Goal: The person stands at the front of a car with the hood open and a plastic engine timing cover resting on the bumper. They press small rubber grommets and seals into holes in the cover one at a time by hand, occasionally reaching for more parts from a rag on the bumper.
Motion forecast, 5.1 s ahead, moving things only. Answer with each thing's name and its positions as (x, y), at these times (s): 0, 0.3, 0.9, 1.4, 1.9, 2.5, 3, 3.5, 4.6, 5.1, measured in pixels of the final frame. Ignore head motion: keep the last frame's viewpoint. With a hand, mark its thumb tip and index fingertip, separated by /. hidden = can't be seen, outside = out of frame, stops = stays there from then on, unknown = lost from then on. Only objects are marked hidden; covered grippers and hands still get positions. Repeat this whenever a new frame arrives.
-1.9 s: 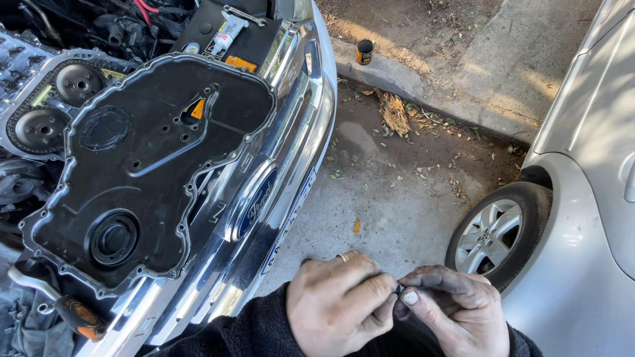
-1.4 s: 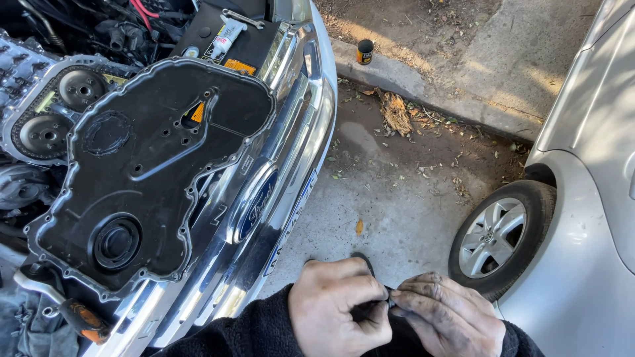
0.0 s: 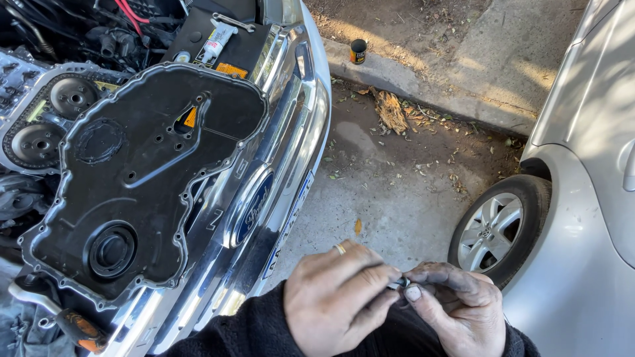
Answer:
small dark flange bolt: (401, 283) (398, 288) (397, 288) (397, 291) (398, 292) (394, 295) (364, 315) (322, 330) outside hidden
left hand: (392, 291)/(390, 270) (388, 285)/(386, 282) (380, 296)/(383, 282) (385, 297)/(392, 287) (384, 299)/(391, 290) (379, 283)/(366, 292) (344, 324)/(344, 316) (257, 351)/(256, 347) outside (34, 314)/(41, 317)
right hand: (412, 295)/(410, 284) (405, 303)/(404, 291) (407, 304)/(410, 292) (401, 302)/(407, 286) (401, 303)/(409, 288) (399, 307)/(406, 287) (383, 326)/(382, 308) (334, 332)/(329, 321) unknown

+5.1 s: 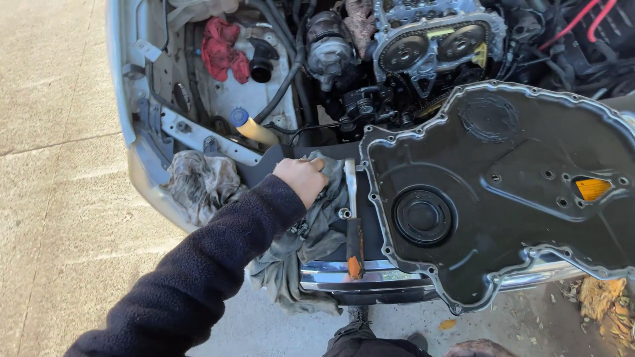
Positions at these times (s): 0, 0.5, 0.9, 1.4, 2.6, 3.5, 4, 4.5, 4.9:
small dark flange bolt: hidden (356, 244) outside outside outside outside outside outside outside
left hand: (315, 182)/(311, 185) (368, 246)/(371, 241) outside outside outside outside outside outside outside

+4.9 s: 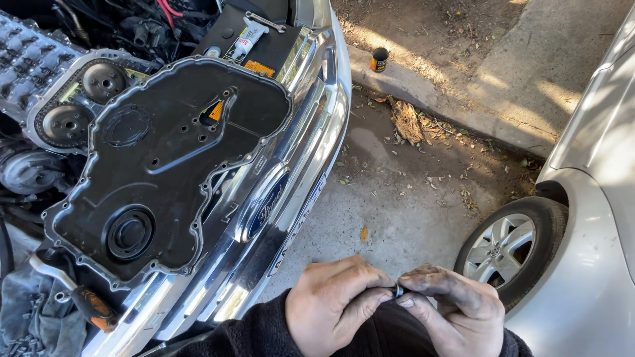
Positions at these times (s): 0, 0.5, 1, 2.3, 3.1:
small dark flange bolt: (396, 291) (392, 295) (398, 293) (365, 303) (22, 350)
left hand: (389, 298)/(387, 287) (381, 303)/(381, 299) (390, 300)/(389, 289) (355, 292)/(347, 308) outside
right hand: (402, 304)/(408, 287) (394, 313)/(402, 302) (403, 308)/(410, 293) (370, 313)/(375, 309) (360, 214)/(350, 220)

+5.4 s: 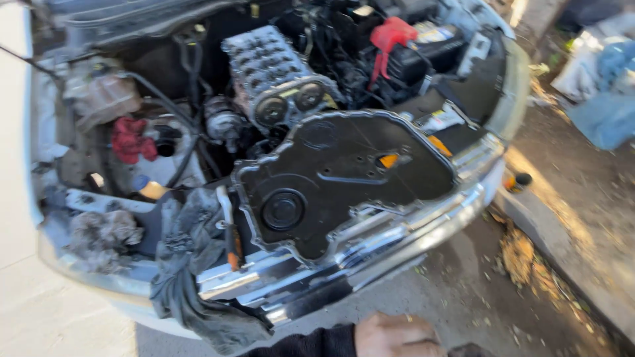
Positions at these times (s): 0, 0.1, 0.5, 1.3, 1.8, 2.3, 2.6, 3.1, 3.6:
left hand: (428, 349)/(433, 351) outside/(462, 356) (489, 334)/(466, 353) outside outside outside/(497, 352) outside outside outside/(485, 343)

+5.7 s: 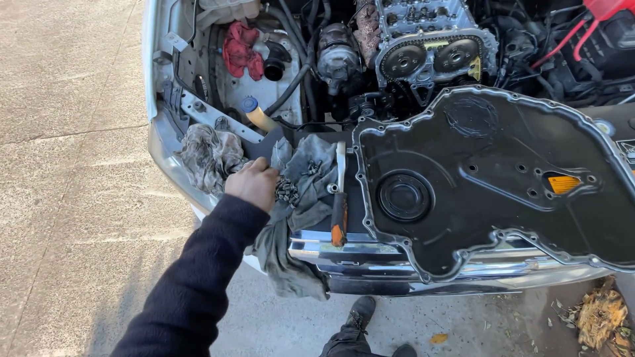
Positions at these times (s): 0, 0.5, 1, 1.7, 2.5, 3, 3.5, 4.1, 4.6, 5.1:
left hand: (273, 178)/(271, 179) (299, 169)/(296, 168) (435, 273)/(442, 265) outside outside outside outside outside outside outside

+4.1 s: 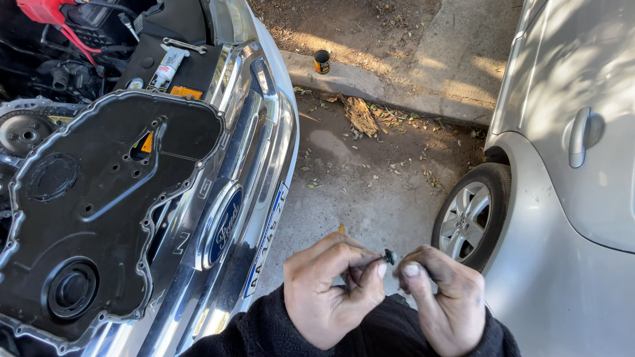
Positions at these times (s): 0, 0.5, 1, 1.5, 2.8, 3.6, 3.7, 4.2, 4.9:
small dark flange bolt: (387, 258) (392, 271) (397, 280) (393, 282) (399, 283) (394, 270) (393, 269) (392, 265) (388, 266)
left hand: (382, 272)/(374, 272) (388, 278)/(383, 264) (385, 285)/(390, 272) (381, 283)/(383, 277) (392, 285)/(394, 279) (387, 273)/(387, 264) (387, 276)/(385, 262) (388, 277)/(381, 261) (378, 270)/(372, 270)
right hand: (406, 265)/(399, 281) (399, 286)/(398, 261) (406, 285)/(404, 269) (402, 301)/(399, 274) (407, 294)/(412, 296) (404, 287)/(391, 266) (401, 286)/(388, 269) (397, 285)/(389, 266) (403, 289)/(392, 266)

